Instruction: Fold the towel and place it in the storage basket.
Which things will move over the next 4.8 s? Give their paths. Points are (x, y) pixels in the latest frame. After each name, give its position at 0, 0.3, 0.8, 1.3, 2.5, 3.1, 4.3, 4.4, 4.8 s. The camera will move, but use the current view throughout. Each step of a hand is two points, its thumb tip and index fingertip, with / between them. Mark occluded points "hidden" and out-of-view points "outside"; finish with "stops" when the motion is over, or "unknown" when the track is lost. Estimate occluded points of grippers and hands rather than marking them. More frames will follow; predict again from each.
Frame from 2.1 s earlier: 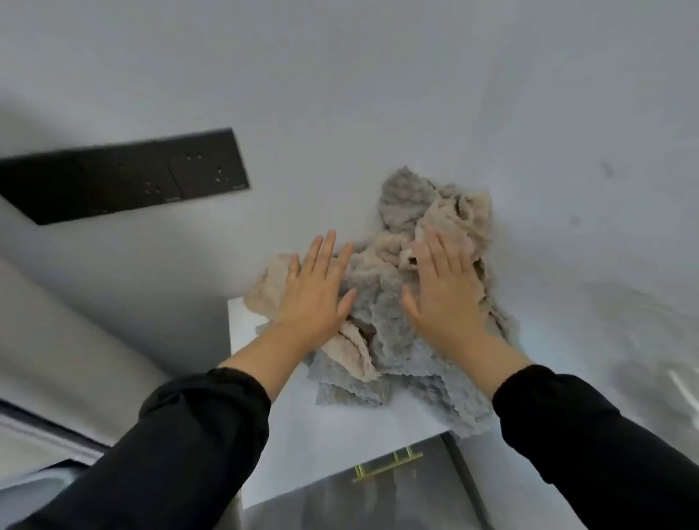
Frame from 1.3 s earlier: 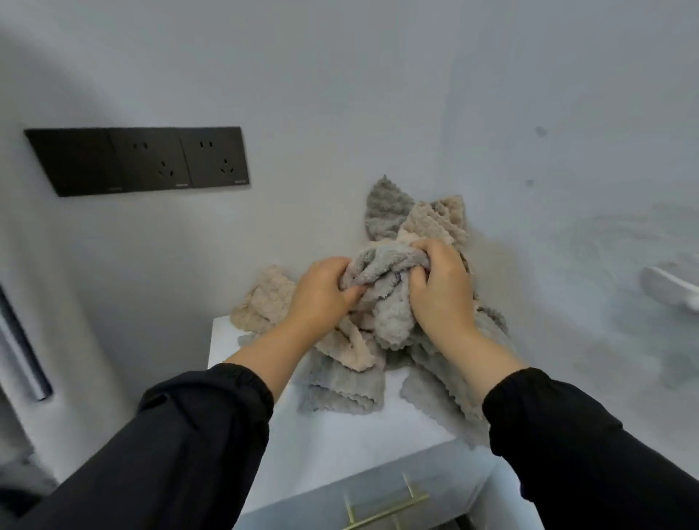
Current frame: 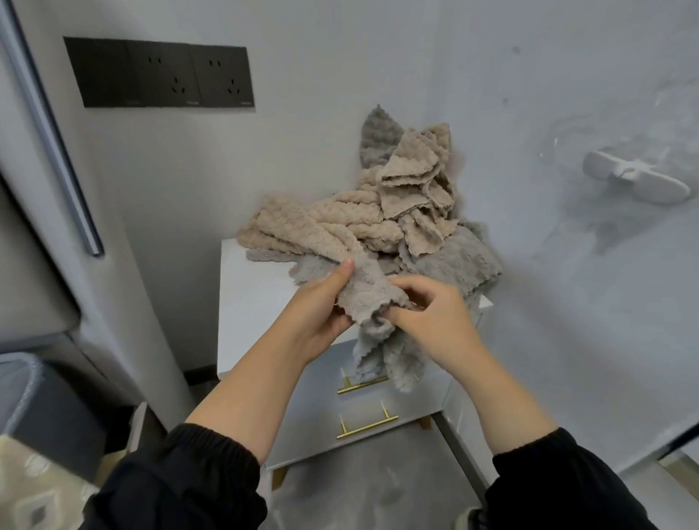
gray textured towel: (379, 317) (398, 345) (397, 377) (403, 373) (316, 349) (323, 267) (335, 293) (329, 295) (352, 313)
left hand: (353, 261)/(370, 273) (362, 295)/(379, 306) (389, 338)/(395, 332) (346, 354)/(358, 348) (228, 287)/(234, 302) (240, 213)/(245, 223) (276, 298)/(282, 287) (305, 309)/(308, 295) (348, 323)/(335, 346)
right hand: (375, 311)/(375, 285) (394, 306)/(396, 295) (409, 329)/(404, 329) (424, 297)/(422, 325) (404, 293)/(397, 289) (397, 203)/(390, 205) (400, 306)/(413, 329) (400, 307)/(414, 342) (418, 295)/(413, 291)

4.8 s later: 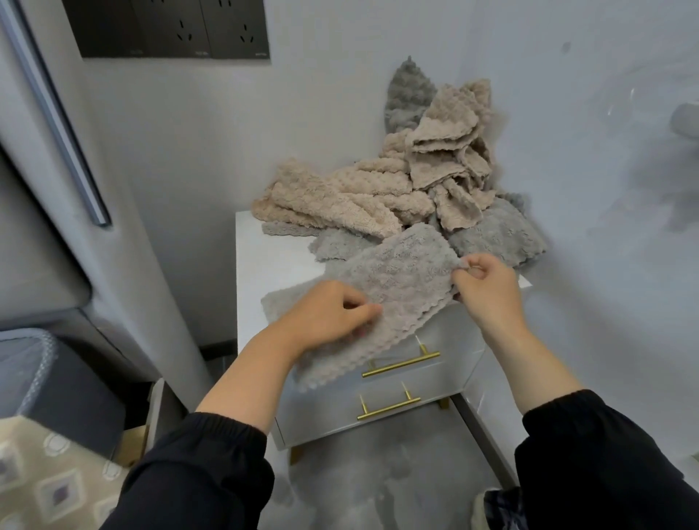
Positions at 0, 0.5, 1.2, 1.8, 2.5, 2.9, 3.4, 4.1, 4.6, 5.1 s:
gray textured towel: (382, 293) (417, 339) (405, 329) (389, 330) (401, 327) (367, 342) (334, 332) (339, 326) (339, 327) (339, 304)
left hand: (379, 304)/(364, 328) (405, 315)/(401, 266) (391, 274)/(387, 275) (385, 271)/(379, 268) (373, 264)/(377, 258) (349, 282)/(333, 292) (280, 267)/(290, 271) (294, 295)/(297, 293) (296, 299)/(292, 261) (290, 274)/(303, 262)
right hand: (455, 275)/(450, 270) (454, 283)/(448, 275) (455, 275)/(442, 250) (435, 275)/(449, 276) (440, 280)/(431, 258) (408, 289)/(433, 299) (379, 262)/(371, 268) (374, 284)/(370, 279) (370, 298)/(373, 265) (375, 267)/(375, 259)

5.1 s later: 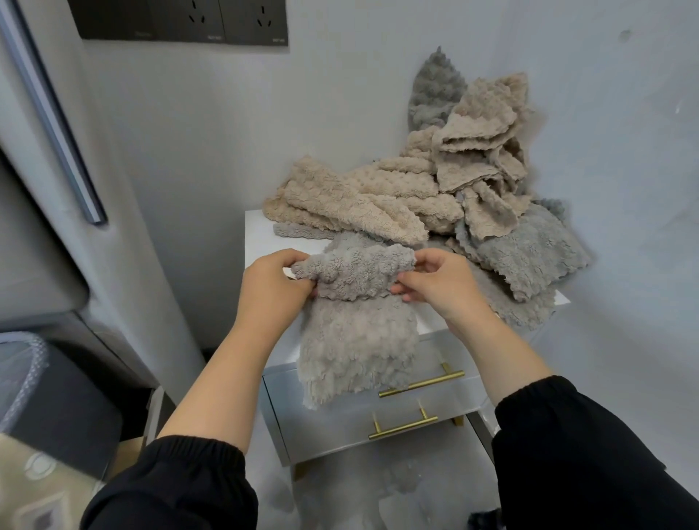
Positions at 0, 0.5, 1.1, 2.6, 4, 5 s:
gray textured towel: (357, 317) (358, 325) (356, 328) (367, 314) (448, 32) hidden
left hand: (305, 282)/(319, 269) (304, 283)/(322, 285) (323, 303)/(317, 271) (343, 311)/(330, 267) (420, 12)/(419, 13) unknown
right hand: (398, 277)/(399, 268) (409, 293)/(394, 286) (389, 313)/(391, 281) (387, 312)/(397, 278) (482, 11)/(488, 14) unknown

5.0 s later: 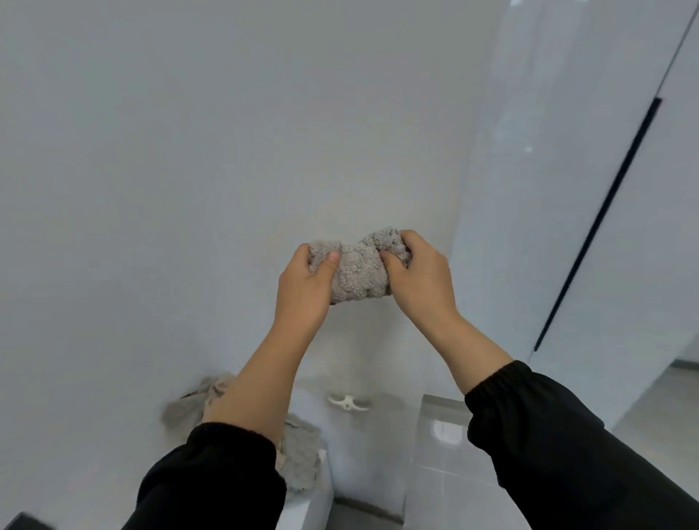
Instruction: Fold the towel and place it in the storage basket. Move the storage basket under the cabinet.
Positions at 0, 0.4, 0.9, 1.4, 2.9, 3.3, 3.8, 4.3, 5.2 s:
gray textured towel: (358, 269) (573, 266) outside outside outside outside outside outside outside
left hand: (332, 249)/(335, 258) (543, 245)/(536, 251) outside outside outside outside outside outside outside
right hand: (385, 248)/(388, 251) (595, 249)/(587, 249) outside outside outside outside outside outside outside

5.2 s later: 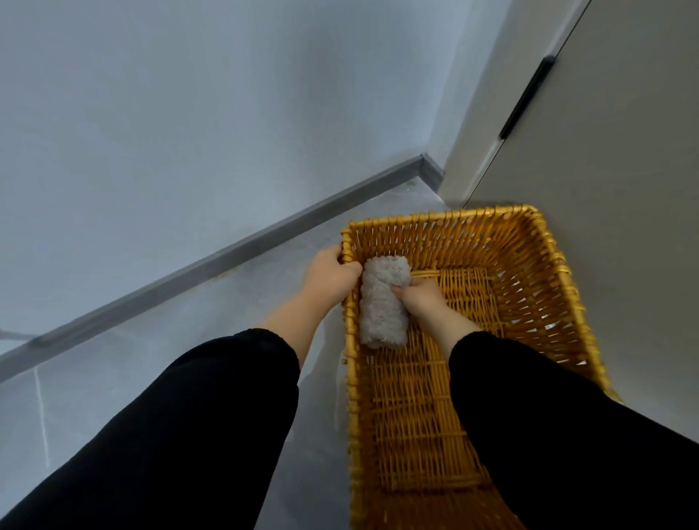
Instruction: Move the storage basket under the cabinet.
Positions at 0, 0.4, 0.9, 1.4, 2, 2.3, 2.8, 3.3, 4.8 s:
wicker storage basket: (448, 377) (449, 375) (426, 355) (433, 343) hidden hidden hidden hidden hidden
left hand: (357, 265)/(361, 267) (356, 265)/(360, 268) (341, 223)/(340, 223) (325, 280)/(327, 294) unknown
right hand: (387, 288)/(387, 288) (380, 300)/(382, 275) (497, 286)/(508, 242) (566, 299)/(574, 288) unknown

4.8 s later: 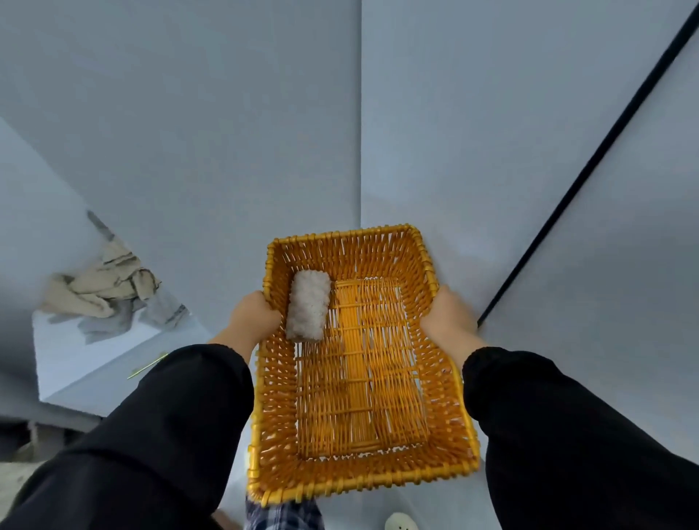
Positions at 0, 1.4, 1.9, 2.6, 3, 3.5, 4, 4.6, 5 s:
wicker storage basket: (358, 361) (302, 366) (314, 384) (330, 402) (329, 403) (327, 402) (317, 404) stops
left hand: (277, 310)/(275, 317) (275, 333)/(275, 334) (288, 357)/(288, 360) (301, 382)/(305, 384) (304, 383)/(306, 383) (304, 382)/(307, 380) (323, 374)/(336, 357) (297, 255)/(313, 214) (210, 141)/(202, 56)
right hand: (432, 311)/(433, 304) (356, 405)/(352, 406) (352, 415)/(357, 416) (353, 440)/(355, 442) (348, 436)/(350, 439) (344, 436)/(348, 438) (337, 396)/(354, 387) (325, 270)/(354, 246) (267, 140)/(297, 82)

